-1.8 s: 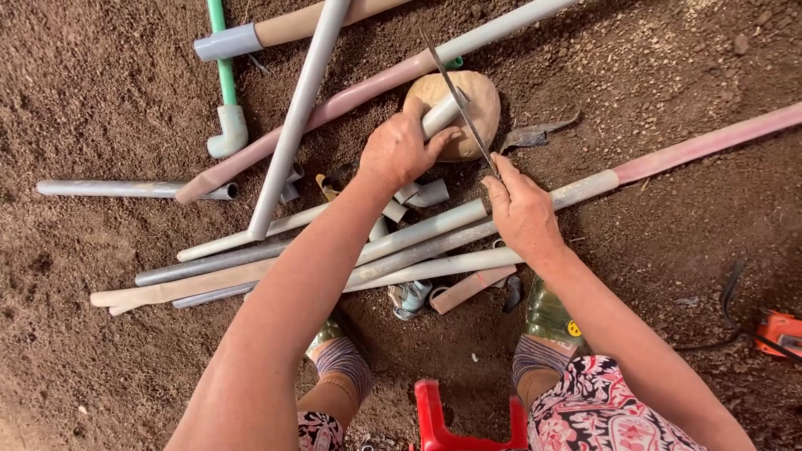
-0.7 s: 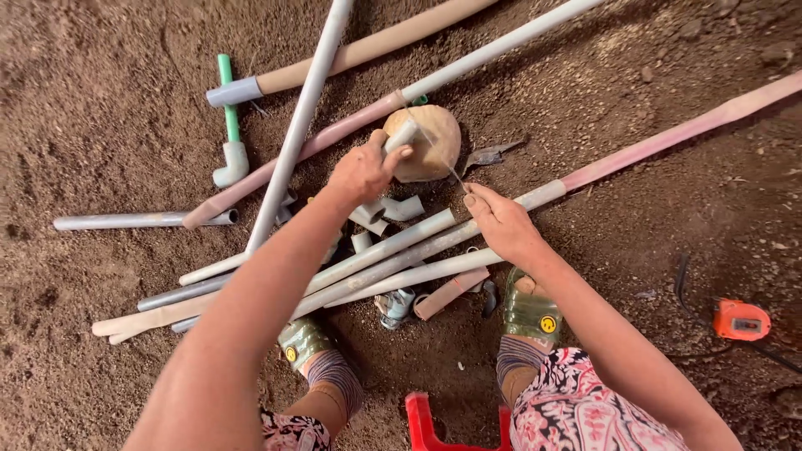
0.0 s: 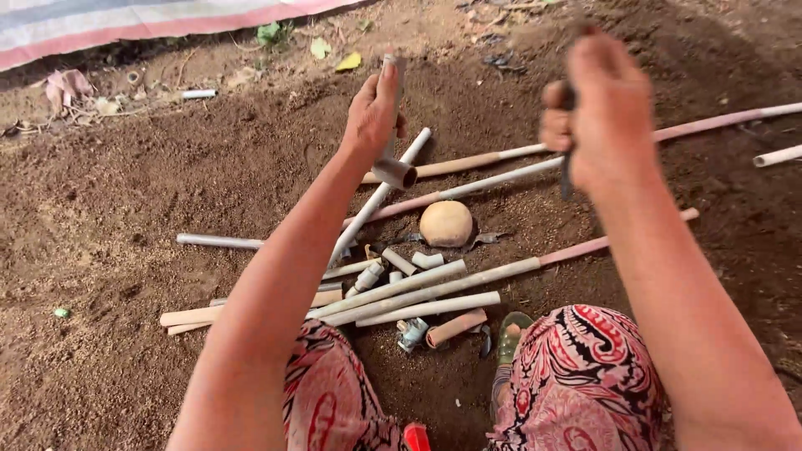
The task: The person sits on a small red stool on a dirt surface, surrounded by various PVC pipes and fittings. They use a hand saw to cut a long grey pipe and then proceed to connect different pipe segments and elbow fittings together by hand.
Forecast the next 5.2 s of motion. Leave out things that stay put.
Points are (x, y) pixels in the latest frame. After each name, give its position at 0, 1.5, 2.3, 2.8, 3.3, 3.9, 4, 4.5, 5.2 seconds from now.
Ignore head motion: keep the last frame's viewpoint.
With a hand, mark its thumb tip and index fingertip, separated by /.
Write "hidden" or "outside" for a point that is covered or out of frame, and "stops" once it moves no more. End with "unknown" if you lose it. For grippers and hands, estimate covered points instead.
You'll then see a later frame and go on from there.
thin saw blade with dark handle: (570, 100) (422, 131) (423, 135) (415, 140) (402, 144) (406, 150) (398, 149) (407, 157) (411, 150)
short grey pipe with elbow fitting: (390, 138) (363, 132) (361, 137) (367, 155) (363, 173) (363, 175) (350, 166) (359, 177) (378, 184)
left hand: (392, 66)/(397, 95) (380, 101)/(374, 106) (382, 107)/(368, 112) (398, 135)/(384, 133) (392, 149)/(379, 148) (387, 158)/(370, 152) (374, 141)/(354, 141) (388, 157)/(372, 153) (404, 161)/(388, 159)
right hand: (579, 47)/(564, 38) (454, 177)/(446, 162) (449, 173)/(441, 163) (431, 170)/(428, 158) (429, 187)/(423, 169) (432, 190)/(426, 175) (429, 195)/(421, 179) (445, 195)/(436, 186) (431, 182)/(428, 173)

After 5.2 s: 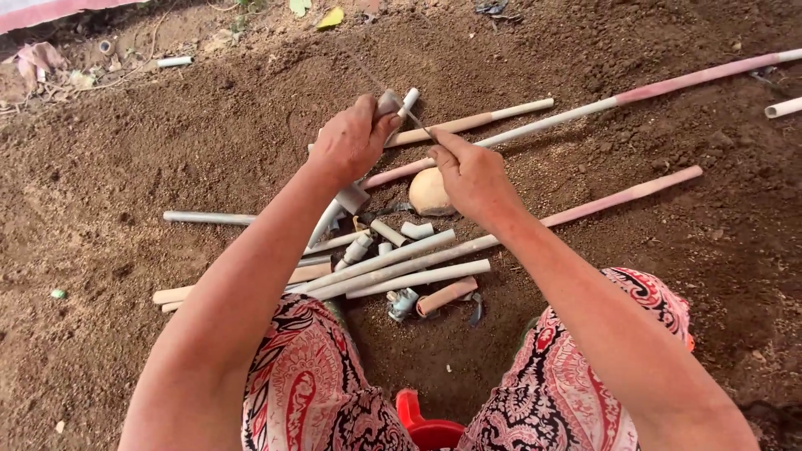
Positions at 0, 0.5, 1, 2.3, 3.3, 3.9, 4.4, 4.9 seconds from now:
thin saw blade with dark handle: (403, 109) (407, 117) (408, 123) (485, 117) (518, 120) (555, 118) (540, 119) (552, 107)
short grey pipe with elbow fitting: (368, 148) (370, 150) (368, 150) (276, 207) (288, 300) (334, 301) stops
long grey and pink pipe: (531, 227) (531, 227) (531, 227) (531, 227) (531, 227) (531, 227) (531, 227) (533, 207)
left hand: (399, 121)/(381, 118) (400, 128)/(379, 127) (398, 126)/(377, 127) (316, 165)/(309, 158) (344, 298)/(339, 297) (325, 299)/(311, 296) (308, 285)/(316, 299) (295, 247)/(292, 249)
right hand: (427, 147)/(425, 136) (426, 157)/(426, 141) (424, 161)/(421, 145) (492, 175)/(483, 162) (516, 172)/(521, 147) (537, 139)/(543, 118) (531, 145)/(535, 126) (546, 129)/(556, 106)

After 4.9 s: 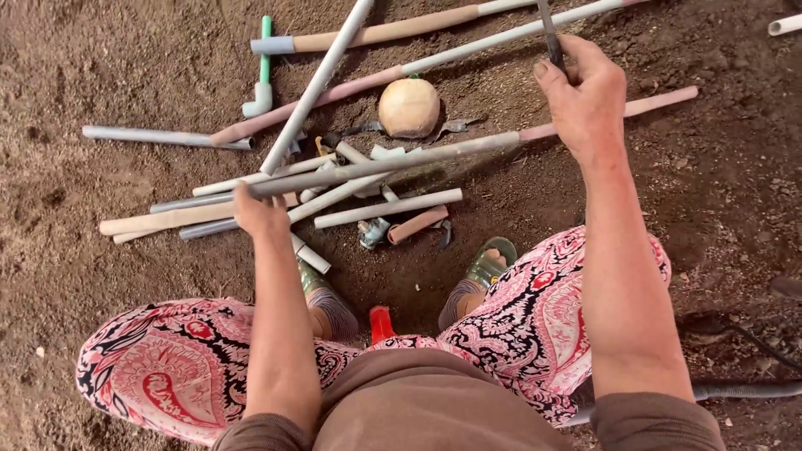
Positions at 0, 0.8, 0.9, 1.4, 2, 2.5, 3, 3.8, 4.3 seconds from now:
thin saw blade with dark handle: (546, 18) outside outside (468, 111) (482, 141) stops
long grey and pink pipe: (508, 140) (523, 82) (498, 46) (318, 52) (418, 21) (610, 9) (625, 13) (665, 24) outside
medium pale grey-green pipe: (341, 192) (341, 192) (341, 192) (341, 192) (341, 192) (341, 192) (341, 192) (335, 197) (330, 152)
left hand: (244, 188)/(241, 188) (285, 142)/(314, 140) (239, 141)/(275, 132) (132, 183)/(163, 173) (206, 151)/(255, 139) (330, 148)/(355, 135) (355, 154)/(352, 141) (340, 208)/(327, 195) (330, 166)/(325, 158)
right hand: (539, 68)/(554, 37) (642, 71)/(654, 45) (635, 72)/(646, 45) (526, 169)/(514, 137) (454, 110)/(472, 81) (561, 23)/(566, 21) (580, 11)/(584, 24) (588, 39)/(612, 12) (606, 50)/(630, 18)

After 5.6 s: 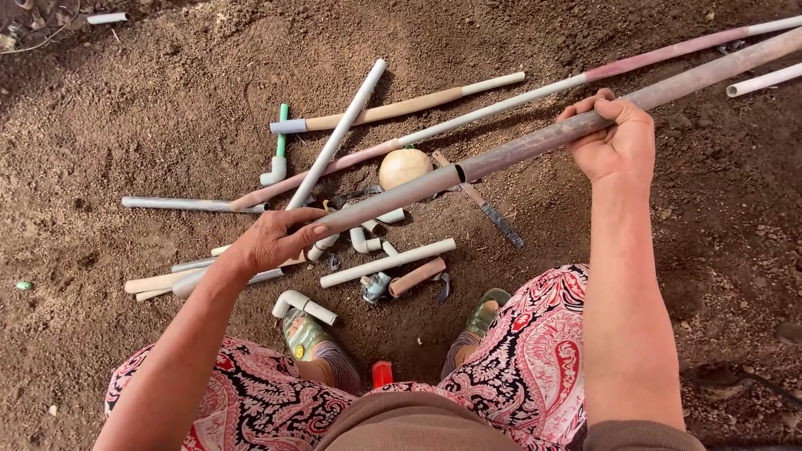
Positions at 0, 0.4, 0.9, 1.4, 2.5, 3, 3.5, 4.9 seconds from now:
long grey and pink pipe: (702, 78) (698, 78) (692, 79) (656, 90) (620, 96) (601, 117) (585, 108) (649, 36)
medium pale grey-green pipe: (320, 227) (319, 228) (313, 250) (286, 242) (297, 217) stops
medium off-white pipe: (223, 251) (223, 251) (223, 251) (223, 251) (223, 251) (223, 251) (223, 251) (275, 186)
left hand: (323, 228)/(328, 215) (324, 228)/(329, 218) (335, 244)/(342, 241) (323, 231)/(313, 222) (363, 262)/(361, 263) (297, 237)/(295, 239) (305, 242)/(314, 227) (284, 207)/(274, 202)
right hand: (595, 105)/(603, 92) (596, 106)/(605, 93) (591, 108)/(604, 94) (596, 106)/(605, 94) (589, 105)/(594, 95) (592, 107)/(593, 96) (573, 104)/(573, 91) (590, 91)/(587, 85)

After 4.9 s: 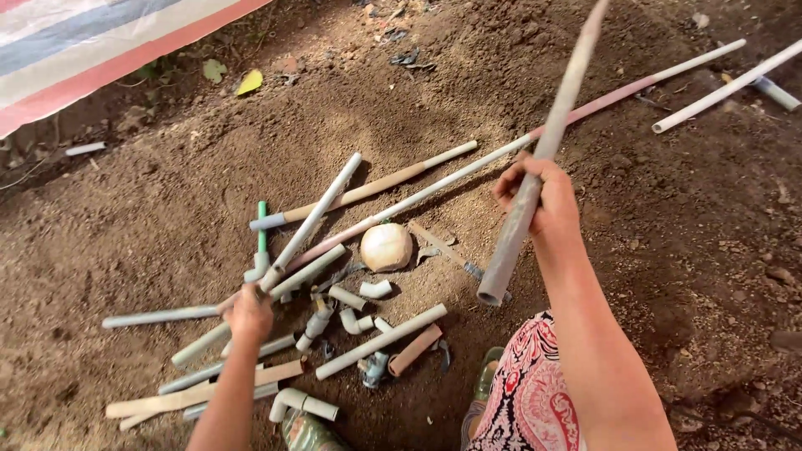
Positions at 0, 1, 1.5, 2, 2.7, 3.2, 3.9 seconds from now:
long grey and pink pipe: (559, 110) (615, 170) (611, 147) (587, 144) (562, 154) (593, 182) (587, 156)
medium off-white pipe: (257, 301) (276, 251) (278, 297) (275, 311) (264, 327) (283, 308) (360, 285)
left hand: (269, 297)/(259, 294) (287, 243)/(285, 220) (329, 278)/(325, 248) (339, 285)/(338, 257) (371, 279)/(359, 270) (392, 277)/(385, 252) (348, 328)/(341, 288)
right hand: (524, 157)/(522, 152) (537, 160)/(534, 156) (525, 165)/(518, 160) (514, 172)/(510, 164) (478, 195)/(479, 187) (417, 240)/(422, 229) (480, 200)/(483, 195)

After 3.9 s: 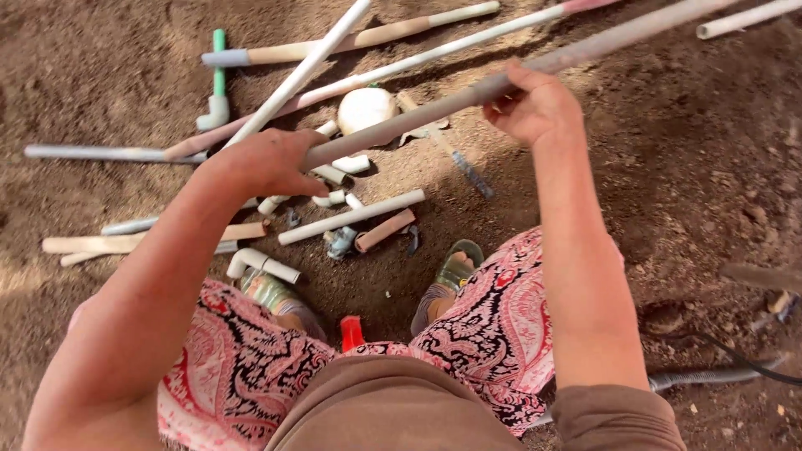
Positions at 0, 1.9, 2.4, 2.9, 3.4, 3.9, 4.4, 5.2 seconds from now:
long grey and pink pipe: (664, 19) (615, 68) (645, 28) (677, 16) (668, 22) (671, 21) (665, 22) (652, 21)
medium off-white pipe: (345, 147) (526, 127) (497, 112) (492, 107) (468, 109) stops
tan pipe with red interior: (144, 242) (154, 235) (159, 226) (98, 188) (155, 209) (151, 225) (169, 212) (248, 212)
left hand: (325, 193)/(320, 148) (248, 243)/(250, 225) (231, 177)/(225, 177) (267, 136)/(237, 63) (290, 171)/(277, 84) (317, 168)/(309, 123) (311, 158)/(293, 121) (376, 181)/(376, 144)
right hand: (504, 66)/(509, 62) (626, 53)/(616, 44) (620, 27)/(623, 33) (622, 26)/(617, 34) (549, 41)/(554, 41) (545, 41)/(551, 39) (547, 45)/(552, 44) (536, 57)/(541, 51)

